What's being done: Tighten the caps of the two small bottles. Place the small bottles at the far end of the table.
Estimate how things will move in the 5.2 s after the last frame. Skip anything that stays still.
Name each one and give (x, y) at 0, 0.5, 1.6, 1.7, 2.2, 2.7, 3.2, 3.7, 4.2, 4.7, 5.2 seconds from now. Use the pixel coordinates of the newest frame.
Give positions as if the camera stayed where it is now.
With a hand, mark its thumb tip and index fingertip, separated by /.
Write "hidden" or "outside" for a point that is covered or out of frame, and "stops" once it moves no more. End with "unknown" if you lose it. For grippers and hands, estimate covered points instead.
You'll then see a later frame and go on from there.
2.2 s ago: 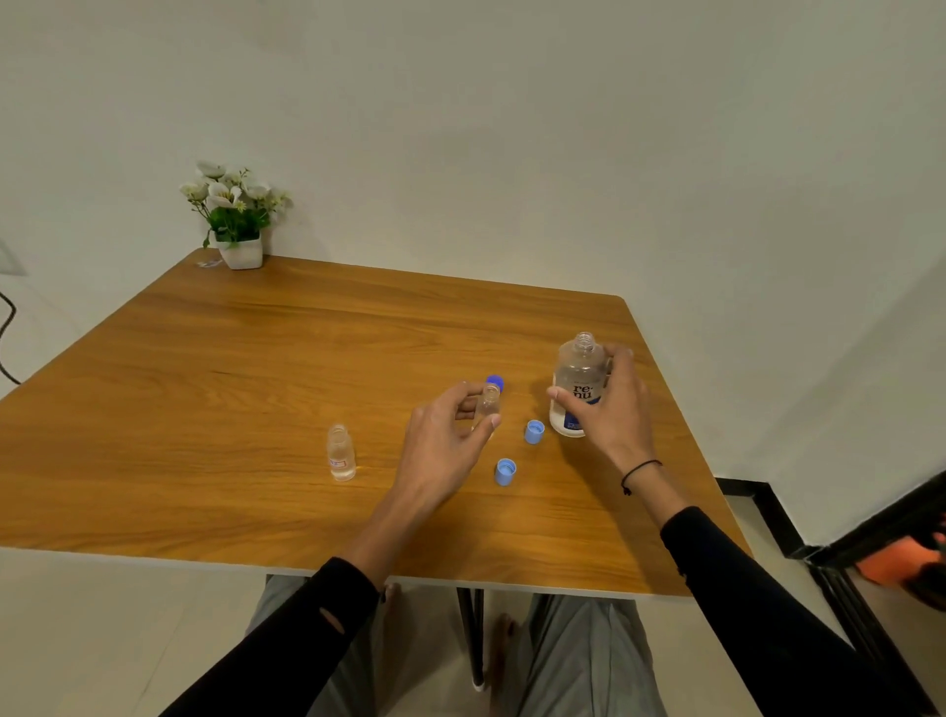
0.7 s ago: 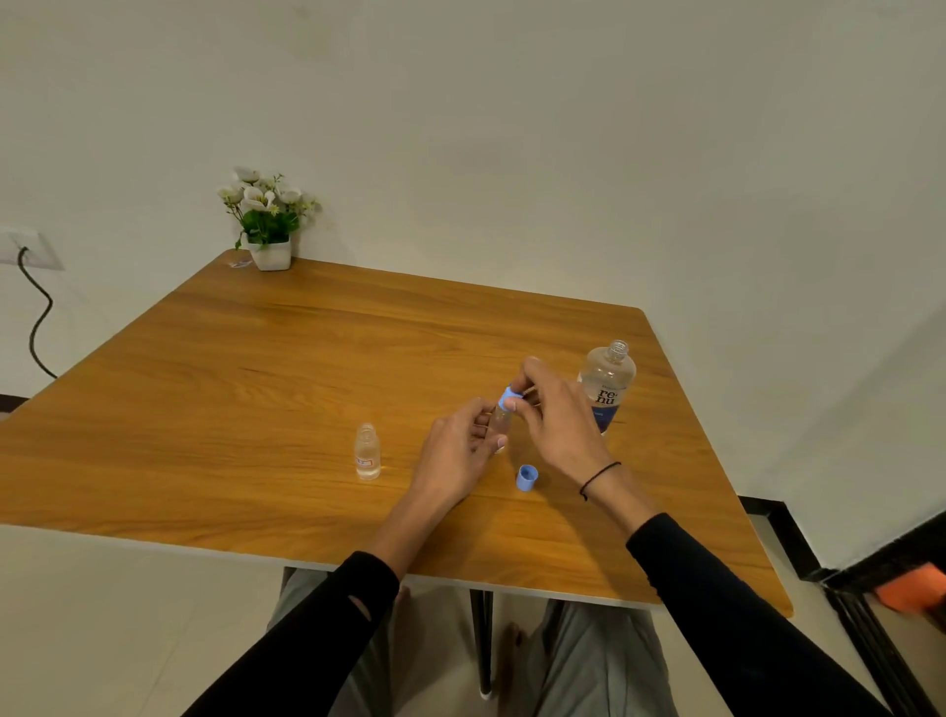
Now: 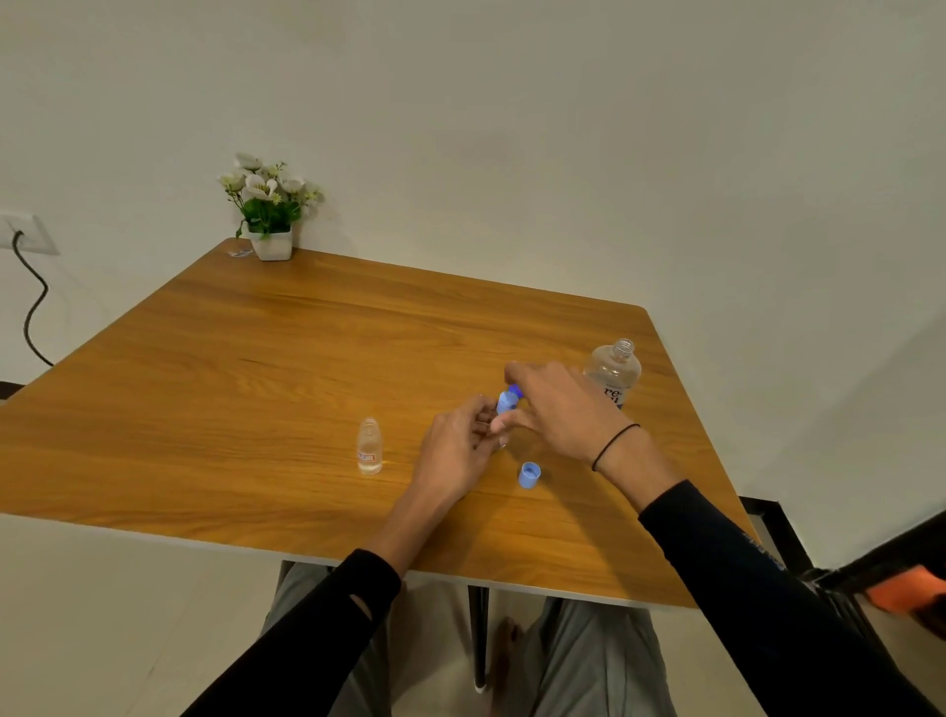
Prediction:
small clear bottle: (500, 429) (497, 427) (495, 417) (495, 417) (495, 417) (495, 417) (496, 395) (498, 373) (626, 277) (606, 289) (616, 287)
small clear bottle: (370, 445) (370, 445) (370, 445) (369, 446) (373, 450) (377, 449) (375, 451) (456, 365) (589, 268) (580, 283) (590, 282)
small light blue cap: (507, 402) (506, 400) (499, 402) (499, 402) (499, 402) (499, 402) (507, 371) (516, 341) (637, 254) (613, 272) (624, 269)
small light blue cap: (529, 473) (529, 473) (380, 417) (373, 413) (366, 426) (370, 430) (373, 426) (457, 332) (599, 243) (587, 265) (597, 264)
left hand: (503, 436)/(502, 416) (506, 434)/(504, 412) (368, 458)/(334, 415) (378, 455)/(349, 410) (383, 458)/(375, 437) (389, 454)/(379, 432) (385, 452)/(382, 431) (464, 370)/(459, 353) (597, 271)/(587, 260) (585, 301)/(570, 289) (538, 383)/(542, 363)
right hand: (494, 412)/(520, 395) (504, 411)/(512, 390) (390, 425)/(375, 416) (387, 418)/(360, 414) (349, 456)/(385, 416) (378, 430)/(384, 417) (424, 413)/(466, 400) (488, 358)/(512, 356) (621, 275)/(632, 266) (598, 300)/(611, 296) (620, 327)/(621, 311)

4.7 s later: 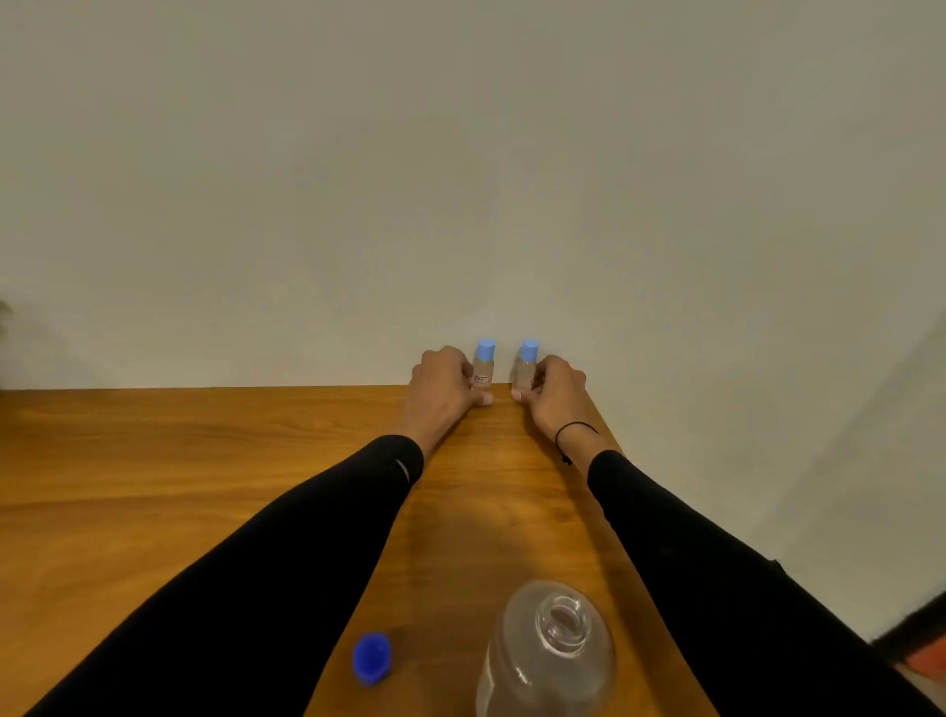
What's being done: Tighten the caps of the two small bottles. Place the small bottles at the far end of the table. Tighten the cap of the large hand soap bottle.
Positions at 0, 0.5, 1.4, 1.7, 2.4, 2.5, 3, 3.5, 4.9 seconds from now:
large clear hand soap bottle: (544, 662) (544, 662) (544, 662) (544, 662) (540, 678) (542, 680) stops
small clear bottle: (523, 375) (531, 396) stops
small clear bottle: (482, 374) (483, 399) stops
small light blue cap: (528, 350) (537, 367) stops
dark blue cap: (371, 658) (371, 658) (590, 579) (590, 635) (570, 625) (575, 618) (576, 618) (570, 621) (573, 612)
left hand: (496, 397)/(471, 381) (407, 657)/(420, 580) (571, 555)/(557, 525) outside/(518, 556) outside/(516, 592) outside/(517, 594) outside/(523, 595) outside/(518, 603) outside/(523, 614)
right hand: (515, 390)/(533, 381) (553, 462)/(549, 431) (586, 585)/(547, 527) (600, 645)/(550, 630) (566, 623)/(585, 637) (532, 626)/(614, 625) (543, 634)/(615, 628) (530, 628)/(579, 593) (535, 637)/(599, 613)

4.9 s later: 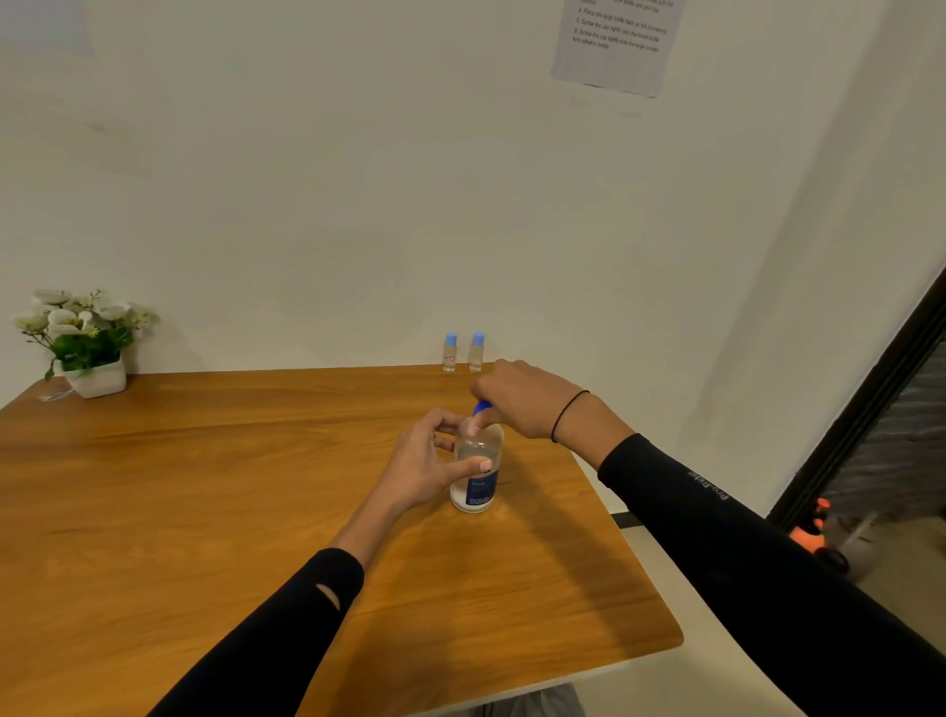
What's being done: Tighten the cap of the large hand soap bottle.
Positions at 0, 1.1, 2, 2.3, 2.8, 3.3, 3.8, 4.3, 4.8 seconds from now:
right hand: (469, 420)/(492, 409) (470, 430)/(480, 401) (480, 418)/(466, 404) (474, 417)/(467, 394) (477, 410)/(482, 410) (472, 412)/(493, 407) (467, 416)/(473, 392) (484, 410)/(477, 398) (500, 422)/(503, 403)

